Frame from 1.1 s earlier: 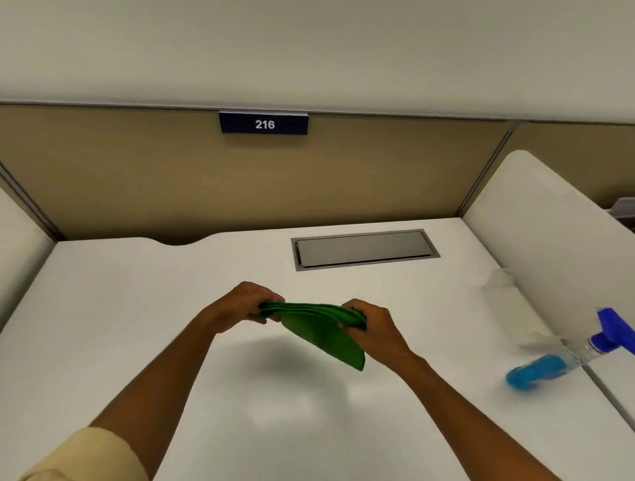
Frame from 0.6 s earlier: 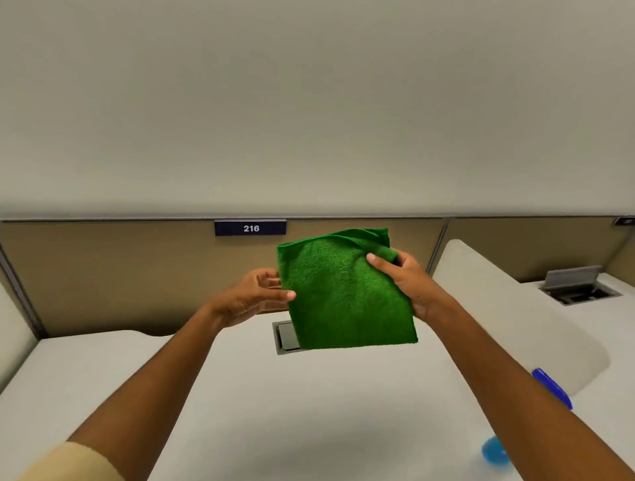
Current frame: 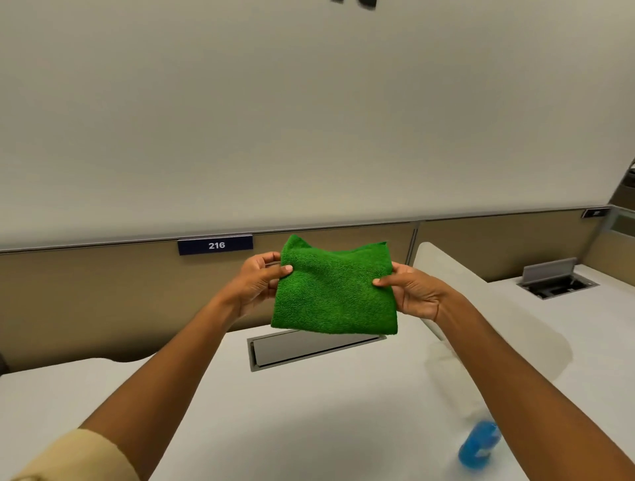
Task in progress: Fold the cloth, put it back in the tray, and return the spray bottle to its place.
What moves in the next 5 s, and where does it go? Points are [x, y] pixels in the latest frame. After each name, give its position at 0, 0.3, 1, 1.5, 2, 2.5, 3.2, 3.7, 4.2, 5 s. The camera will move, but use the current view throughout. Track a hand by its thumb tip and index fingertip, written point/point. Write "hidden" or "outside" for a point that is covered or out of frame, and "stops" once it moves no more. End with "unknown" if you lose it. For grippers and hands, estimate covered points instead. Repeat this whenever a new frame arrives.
green cloth: [334, 289] [380, 248] [421, 263] [402, 283] [382, 249] [381, 267] [457, 287] [469, 328] [469, 368] [467, 391]
left hand: [293, 272]/[293, 263] [332, 246]/[341, 234] [380, 243]/[397, 239] [388, 233]/[395, 229] [384, 257]/[372, 252] [377, 261]/[373, 247] [451, 264]/[465, 270] [445, 318]/[443, 321] [454, 378]/[436, 375] [455, 383]/[449, 384]
right hand: [372, 286]/[361, 268] [417, 249]/[408, 235] [444, 245]/[440, 239] [401, 266]/[393, 264] [390, 235]/[388, 230] [402, 259]/[388, 243] [470, 279]/[461, 270] [474, 325]/[470, 318] [474, 368]/[477, 360] [475, 402]/[467, 382]

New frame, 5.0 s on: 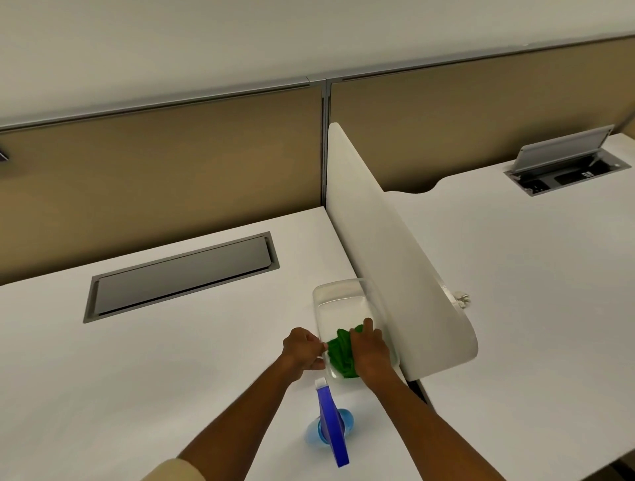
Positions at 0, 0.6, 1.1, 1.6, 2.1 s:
blue spray bottle: [330, 424] [330, 424] [329, 423] [352, 386] [347, 275]
left hand: [326, 345]/[318, 345] [334, 350]/[325, 355] [330, 345]/[316, 340] [335, 343]/[311, 309] [332, 348]/[316, 322]
right hand: [355, 361]/[357, 332] [357, 396]/[333, 364] [319, 443]/[313, 402] [342, 383]/[345, 354] [337, 271]/[349, 246]

